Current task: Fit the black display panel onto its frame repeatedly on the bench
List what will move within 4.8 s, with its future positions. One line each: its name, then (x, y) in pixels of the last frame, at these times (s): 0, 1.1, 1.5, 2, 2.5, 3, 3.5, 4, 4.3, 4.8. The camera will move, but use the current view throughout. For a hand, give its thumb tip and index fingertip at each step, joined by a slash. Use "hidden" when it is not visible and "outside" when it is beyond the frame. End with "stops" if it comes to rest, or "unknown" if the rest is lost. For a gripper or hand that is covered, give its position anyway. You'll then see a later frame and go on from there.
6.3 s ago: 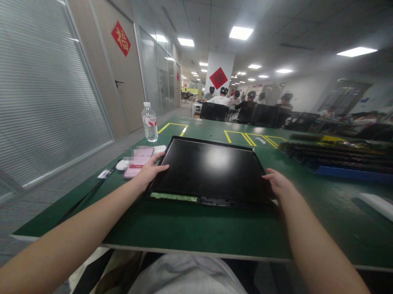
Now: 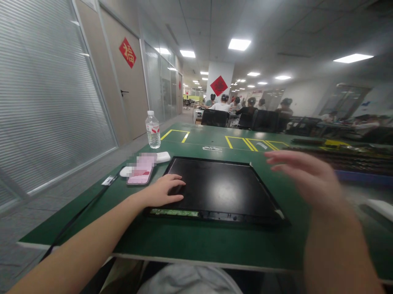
left hand: (182, 198)/(186, 186) (181, 198)/(184, 179) (180, 207)/(186, 180) (179, 208)/(187, 185) (180, 188)/(182, 180) (163, 179)/(168, 176) stops
right hand: (319, 258)/(308, 230) (265, 219)/(252, 182) (265, 218)/(253, 181) (264, 215)/(252, 180) (257, 187)/(256, 179) (263, 191)/(257, 186) stops

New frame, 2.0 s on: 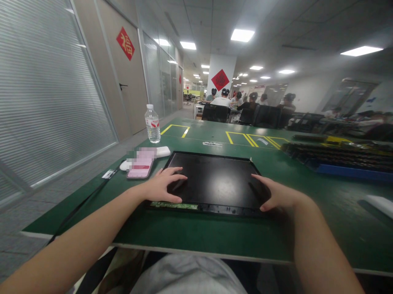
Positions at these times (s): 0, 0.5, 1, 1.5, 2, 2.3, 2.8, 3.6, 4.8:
left hand: (179, 201)/(187, 180) (180, 183)/(182, 175) (163, 173)/(168, 171) (161, 175)/(169, 171) (162, 174)/(169, 171) (162, 175)/(170, 170) (161, 175)/(169, 169) (166, 170)/(171, 160) (174, 172)/(175, 165)
right hand: (263, 210)/(253, 175) (257, 182)/(256, 175) (263, 186)/(256, 182) (263, 188)/(257, 181) (264, 187)/(258, 180) (263, 187)/(258, 181) (265, 187)/(257, 180) stops

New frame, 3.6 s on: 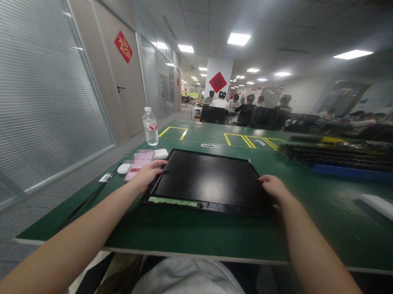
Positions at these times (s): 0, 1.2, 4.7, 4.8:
black display panel: (210, 178) (208, 180) (286, 168) (285, 168)
left hand: (164, 173)/(169, 162) (172, 174)/(173, 167) (180, 188)/(181, 179) (179, 188)/(181, 179)
right hand: (264, 186)/(256, 181) (264, 187)/(256, 181) (299, 176)/(310, 172) (296, 176)/(308, 174)

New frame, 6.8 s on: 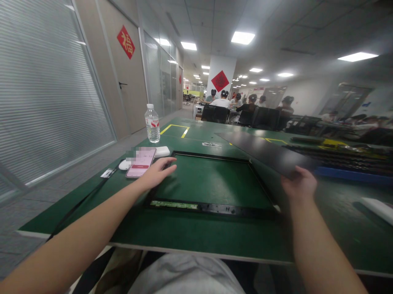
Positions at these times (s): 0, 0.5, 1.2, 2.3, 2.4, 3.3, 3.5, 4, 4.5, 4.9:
black display panel: (270, 153) (223, 167) (206, 166) (209, 173) (209, 174) (207, 173) (208, 173) stops
left hand: (176, 166)/(177, 161) (163, 152)/(174, 155) (159, 155)/(161, 149) (167, 164)/(169, 157) (167, 165)/(169, 158) (167, 164)/(169, 157) (167, 164)/(169, 157) (170, 165)/(168, 156) (171, 166)/(173, 161) (173, 165)/(175, 161)
right hand: (293, 168)/(297, 164) (285, 167)/(282, 163) (264, 174)/(260, 165) (269, 170)/(263, 168) (270, 169)/(263, 168) (266, 168)/(260, 169) (268, 169)/(262, 169) (268, 171)/(263, 171) (265, 172)/(262, 173) (264, 177)/(261, 174)

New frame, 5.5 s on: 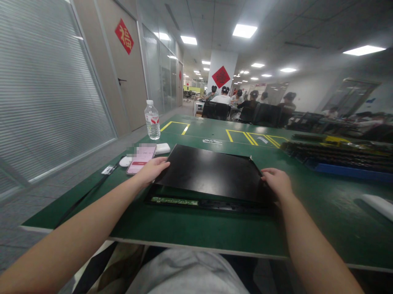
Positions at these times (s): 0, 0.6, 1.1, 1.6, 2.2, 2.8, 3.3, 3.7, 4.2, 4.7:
left hand: (174, 165)/(176, 160) (175, 166)/(176, 161) (175, 167)/(175, 161) (174, 167)/(173, 161) (175, 167)/(174, 161) (174, 167)/(173, 161) (174, 167)/(173, 161) (175, 167)/(172, 162) (173, 164)/(172, 160) (171, 169)/(171, 168)

